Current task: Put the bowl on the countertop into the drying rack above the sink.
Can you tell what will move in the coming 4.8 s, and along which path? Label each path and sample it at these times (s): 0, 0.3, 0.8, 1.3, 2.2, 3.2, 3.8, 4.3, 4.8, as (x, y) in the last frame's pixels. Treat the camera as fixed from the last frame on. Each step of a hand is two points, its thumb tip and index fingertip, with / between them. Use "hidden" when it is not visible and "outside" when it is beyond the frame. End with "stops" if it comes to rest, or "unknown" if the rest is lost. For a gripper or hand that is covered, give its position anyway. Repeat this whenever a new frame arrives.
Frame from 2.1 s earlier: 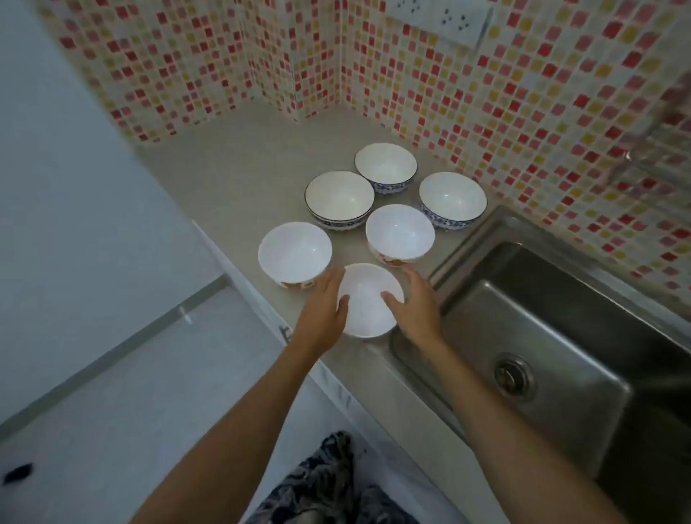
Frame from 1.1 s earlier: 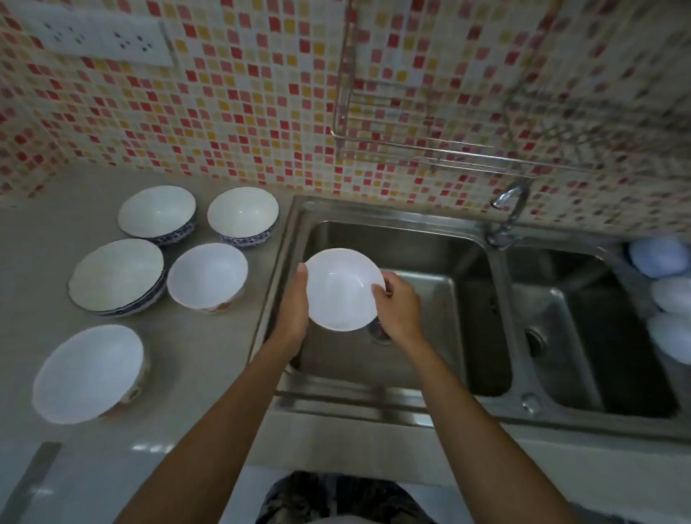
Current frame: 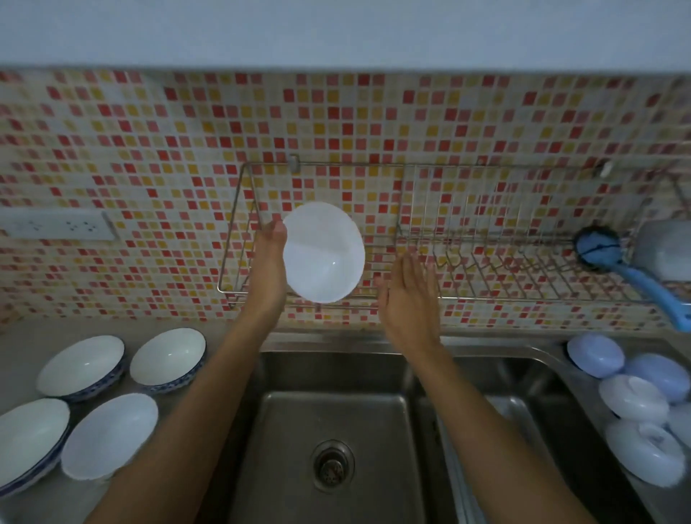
white bowl with line drawing: (322, 252) (339, 243) (351, 264) (353, 270) (361, 265) stops
white bowl with orange print: (109, 436) (109, 436) (109, 436) (109, 436) (109, 436) (109, 436) (110, 455) (164, 415) (216, 346)
left hand: (277, 222)/(281, 217) (350, 253)/(334, 217) (350, 298)/(359, 247) (348, 261)/(348, 243) (345, 286)/(350, 259) (60, 508)/(38, 503) (80, 489)/(80, 482) (116, 401)/(135, 394) (165, 333)/(194, 342)
right hand: (380, 277)/(398, 255) (375, 288)/(398, 266) (375, 289)/(397, 267) (377, 288)/(395, 270) (383, 332)/(388, 296) (122, 480)/(146, 444) (136, 468)/(157, 432) (187, 431)/(206, 399) (233, 357)/(250, 330)

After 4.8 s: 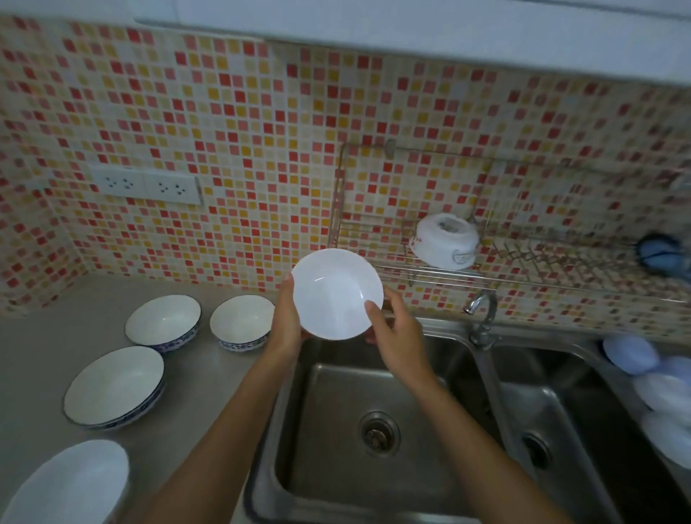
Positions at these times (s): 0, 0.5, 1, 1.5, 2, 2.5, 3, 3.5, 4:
white bowl with orange print: (336, 294) (393, 228) (394, 229) (370, 239) (379, 233) stops
left hand: (293, 277)/(310, 288) (374, 202)/(361, 194) (412, 247)/(396, 206) (389, 250)/(390, 227) (394, 247)/(388, 227) (401, 245)/(390, 227) (388, 272)/(378, 248) (270, 353)/(250, 324) (15, 503)/outside
right hand: (367, 302)/(374, 282) (440, 281)/(446, 263) (439, 281)/(445, 262) (441, 280)/(446, 263) (442, 280)/(446, 262) (442, 280)/(445, 262) (433, 290)/(447, 262) (298, 370)/(307, 336) (100, 476)/(137, 446)

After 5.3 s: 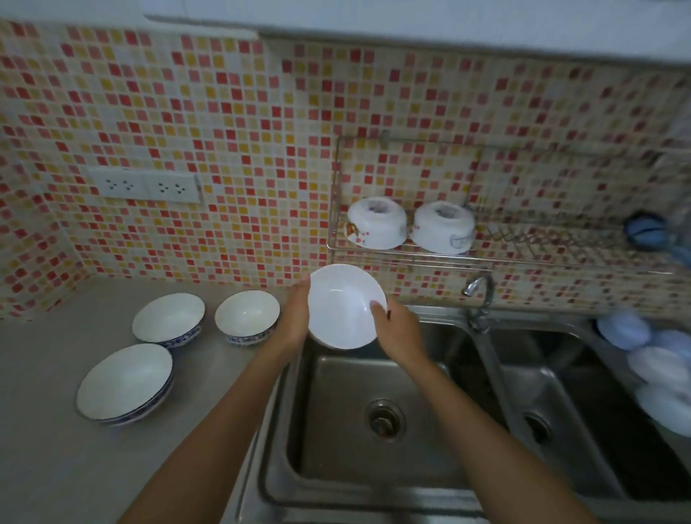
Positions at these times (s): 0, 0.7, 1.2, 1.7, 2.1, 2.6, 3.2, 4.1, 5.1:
white bowl with colorful cartoon print: (344, 306) (418, 218) (453, 198) (447, 220) (449, 224) stops
left hand: (314, 276)/(322, 279) (410, 177)/(399, 174) (471, 221)/(467, 175) (455, 243)/(461, 198) (459, 237)/(463, 206) (438, 219)/(436, 196) (411, 231)/(394, 209) (169, 389)/(126, 377) (95, 396)/(101, 398)
right hand: (373, 301)/(370, 298) (486, 246)/(497, 234) (485, 248)/(492, 240) (482, 250)/(491, 241) (484, 250)/(491, 242) (483, 249)/(489, 235) (454, 237)/(460, 215) (236, 385)/(244, 356) (164, 389)/(169, 380)

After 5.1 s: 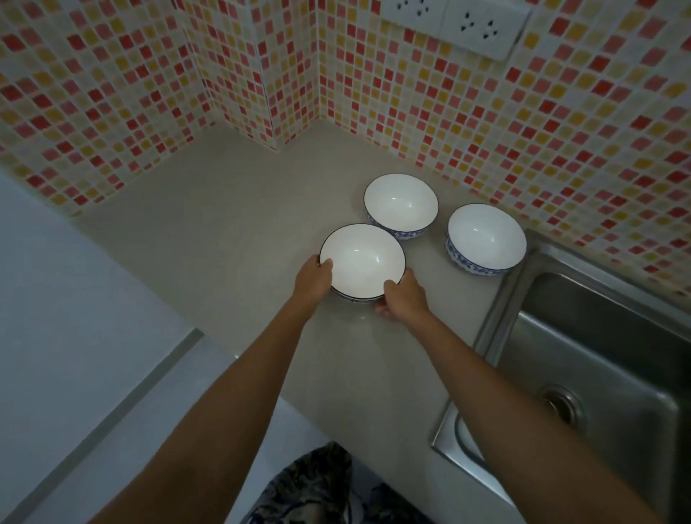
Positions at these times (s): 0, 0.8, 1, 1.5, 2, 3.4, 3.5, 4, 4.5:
bowl with two blue patterned bands: (363, 263) (569, 267) (640, 261) outside outside outside outside outside outside
left hand: (332, 260)/(330, 261) (585, 233)/(566, 239) (669, 231)/(652, 236) outside outside outside outside outside outside
right hand: (390, 285)/(390, 274) (639, 329)/(643, 304) outside outside outside outside outside outside outside

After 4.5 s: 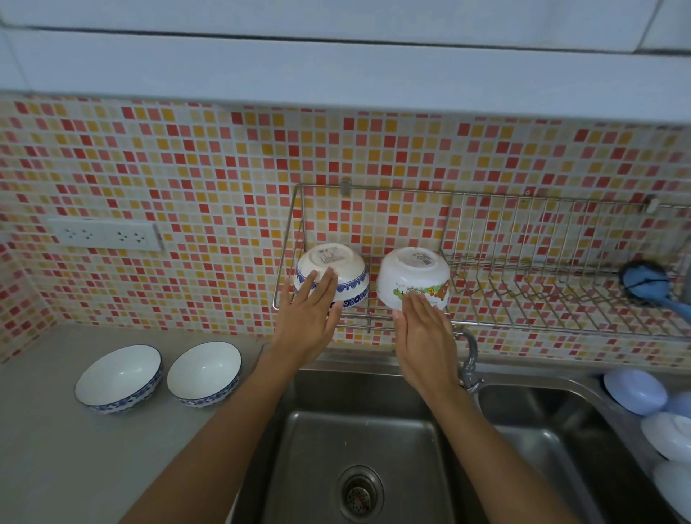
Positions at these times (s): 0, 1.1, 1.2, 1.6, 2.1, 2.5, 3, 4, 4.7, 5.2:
blue floral bowl: (204, 374) (204, 374) (204, 374) (204, 374) (208, 373) (215, 385) (257, 402) (355, 277) (416, 217) (422, 251)
left hand: (341, 303)/(333, 271) (310, 356)/(297, 316) (284, 370)/(270, 333) (174, 377)/(165, 377) (178, 390)/(176, 387) (180, 392)/(185, 391) (215, 380)/(242, 385) (305, 252)/(319, 254) (423, 212)/(399, 180) (431, 288)/(434, 242)
right hand: (399, 309)/(407, 298) (379, 348)/(393, 320) (347, 363)/(354, 337) (234, 389)/(248, 379) (227, 388)/(237, 395) (236, 408)/(231, 415) (289, 428)/(280, 433) (439, 298)/(452, 280) (437, 308)/(454, 285) (437, 307)/(459, 283)

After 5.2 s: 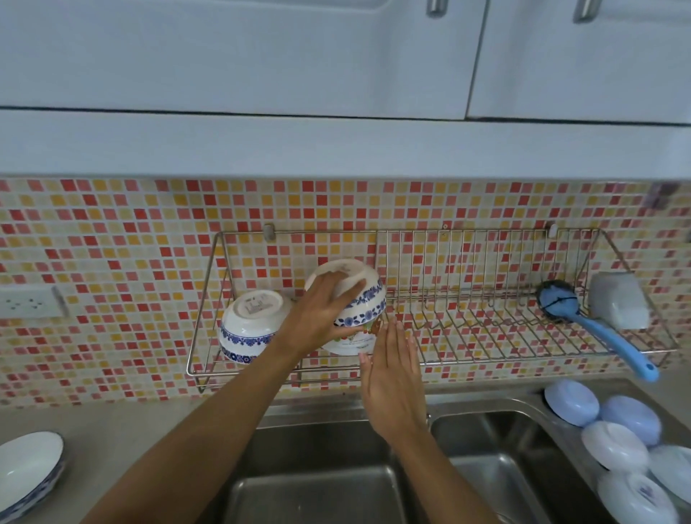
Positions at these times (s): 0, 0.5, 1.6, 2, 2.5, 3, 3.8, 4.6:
blue floral bowl: (349, 293) (346, 313) (345, 318) (341, 320) (341, 320) (341, 320) hidden hidden
left hand: (359, 331)/(358, 283) (356, 346)/(357, 295) (318, 318)/(328, 295) (270, 341)/(265, 319) (257, 389)/(256, 362) (217, 426)/(210, 383) outside outside
right hand: (365, 352)/(386, 323) (364, 353)/(385, 325) (351, 351)/(362, 300) (357, 349)/(361, 305) (372, 399)/(373, 357) (294, 419)/(316, 373) (32, 482)/(73, 465) (48, 502)/(53, 485)

